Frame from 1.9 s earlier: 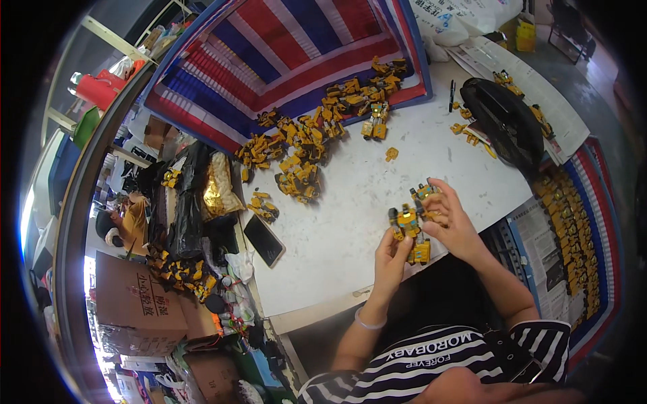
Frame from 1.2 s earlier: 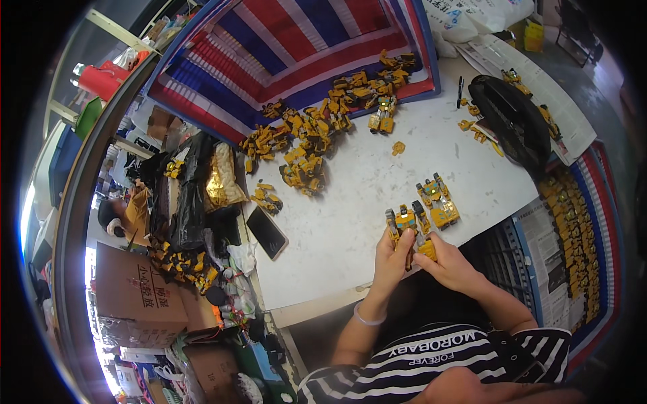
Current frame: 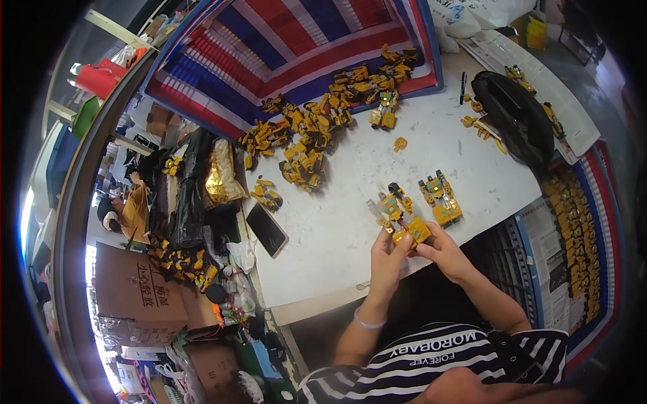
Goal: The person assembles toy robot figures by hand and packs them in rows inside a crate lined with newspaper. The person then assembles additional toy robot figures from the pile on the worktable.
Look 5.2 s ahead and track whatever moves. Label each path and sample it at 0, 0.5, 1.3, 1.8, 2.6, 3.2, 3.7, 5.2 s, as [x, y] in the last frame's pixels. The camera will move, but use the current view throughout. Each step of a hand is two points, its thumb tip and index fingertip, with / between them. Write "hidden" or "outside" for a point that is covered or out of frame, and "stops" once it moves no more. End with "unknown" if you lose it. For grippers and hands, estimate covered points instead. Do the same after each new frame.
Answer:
yellow toy robot: [400, 215] [398, 216] [399, 226] [411, 209] [438, 203] stops
yellow toy robot: hidden hidden hidden hidden [350, 211] [404, 262] [409, 255] [478, 176]
left hand: [407, 234]/[404, 219] [413, 234]/[397, 216] [416, 236]/[399, 220] [423, 225]/[409, 211] [316, 199]/[323, 183] [389, 250]/[379, 227] [397, 247]/[389, 230] [304, 179]/[298, 167]
right hand: [416, 249]/[412, 229] [417, 247]/[427, 224] [424, 239]/[435, 223] [433, 230]/[433, 209] [439, 208]/[432, 188] [415, 253]/[405, 224] [413, 247]/[411, 222] [459, 178]/[453, 168]

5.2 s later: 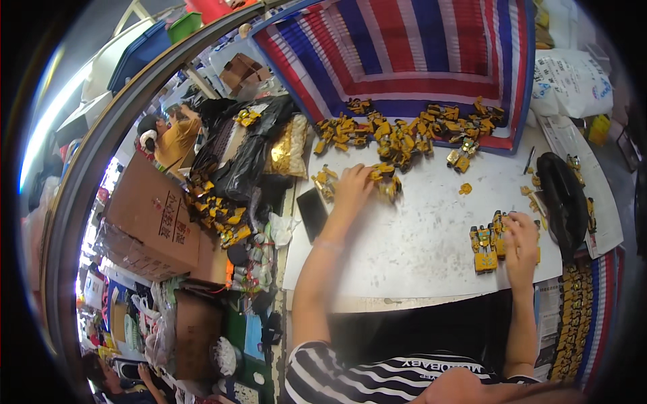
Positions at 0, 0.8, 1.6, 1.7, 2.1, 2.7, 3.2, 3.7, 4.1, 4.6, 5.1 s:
yellow toy robot: [369, 180] [432, 261] [441, 271] [441, 276] [441, 270] [460, 248] [442, 233] [441, 243] [466, 251] [520, 230] [459, 237]
left hand: [371, 183]/[369, 170] [418, 269]/[410, 235] [425, 263]/[420, 241] [428, 267]/[428, 248] [428, 257]/[422, 238] [464, 274]/[460, 247] [456, 252]/[454, 234] [457, 258]/[454, 238] [470, 270]/[465, 251] [442, 243]/[435, 218] [475, 252]/[476, 239]
right hand: [510, 233]/[508, 223] [443, 260]/[446, 226] [442, 264]/[445, 241] [442, 268]/[445, 242] [444, 266]/[450, 239] [471, 243]/[475, 217] [456, 267]/[478, 234] [451, 273]/[465, 252] [473, 279]/[478, 257] [524, 244]/[532, 228] [474, 270]/[485, 245]

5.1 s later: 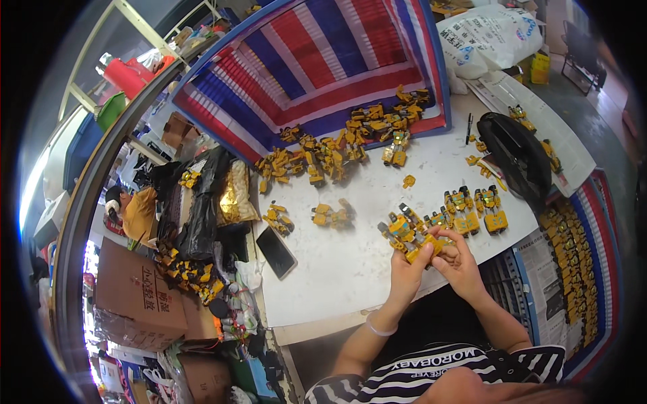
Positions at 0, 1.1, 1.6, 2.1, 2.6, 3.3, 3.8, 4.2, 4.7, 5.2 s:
yellow toy robot: [409, 234] [472, 212] stops
yellow toy robot: [333, 214] [333, 214] [333, 214] [336, 212] [361, 241] [361, 240] [362, 212] [371, 252] [391, 229] [393, 202]
left hand: [430, 244]/[429, 229] [288, 243]/[268, 241] [283, 238]/[263, 234] [346, 224]/[347, 208] [360, 244]/[373, 230] [362, 240]/[371, 229] [388, 239]/[362, 219] [366, 243]/[369, 229] [385, 226]/[385, 213] [412, 225]/[407, 212]
right hand: [436, 260]/[440, 232] [527, 202]/[509, 187] [593, 255]/[432, 144] [502, 152]/[441, 161] [422, 155]/[384, 172] [387, 244]/[377, 215] [387, 229]/[376, 204] [391, 247]/[380, 220] [404, 228]/[400, 208] [403, 202]/[401, 182]

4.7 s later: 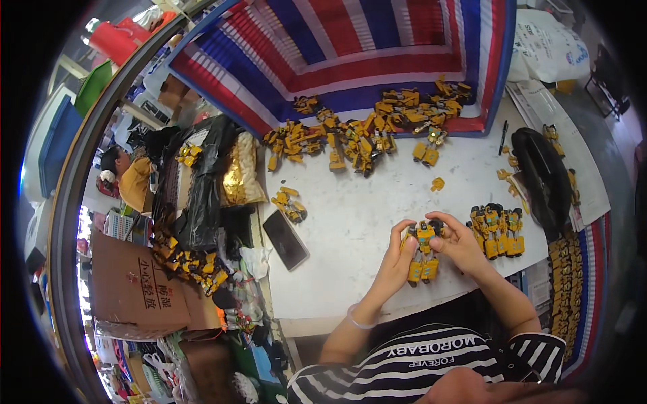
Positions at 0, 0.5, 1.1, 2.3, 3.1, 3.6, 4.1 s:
yellow toy robot: [425, 250] [435, 224] [435, 224] [410, 221] [410, 217] [416, 217] [444, 221]
left hand: [413, 237]/[412, 221] [440, 240]/[434, 222] [435, 236]/[431, 218] [412, 235]/[411, 222] [415, 232]/[407, 219] [423, 233]/[415, 215] [443, 241]/[438, 227]
right hand: [431, 242]/[428, 217] [438, 218]/[436, 192] [440, 219]/[437, 192] [420, 259]/[429, 223] [424, 252]/[429, 225] [420, 256]/[434, 221] [569, 343]/[592, 297]

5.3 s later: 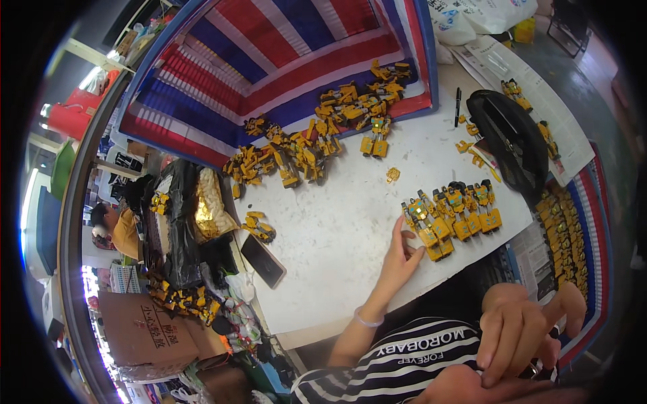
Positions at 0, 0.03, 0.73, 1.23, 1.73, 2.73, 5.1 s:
yellow toy robot: [376, 138] [376, 138] [377, 146] [394, 218] [398, 243] [391, 231] [444, 195]
left hand: [420, 248]/[398, 216] [416, 247]/[396, 215] [388, 158]/[367, 143] [388, 251]/[331, 214] [377, 238]/[378, 216] [404, 253]/[393, 225] unknown
right hand: [542, 363]/[566, 331] [540, 363]/[564, 332] [543, 342]/[521, 352] [408, 215]/[402, 184] [407, 236]/[397, 207] [399, 225]/[389, 198] unknown

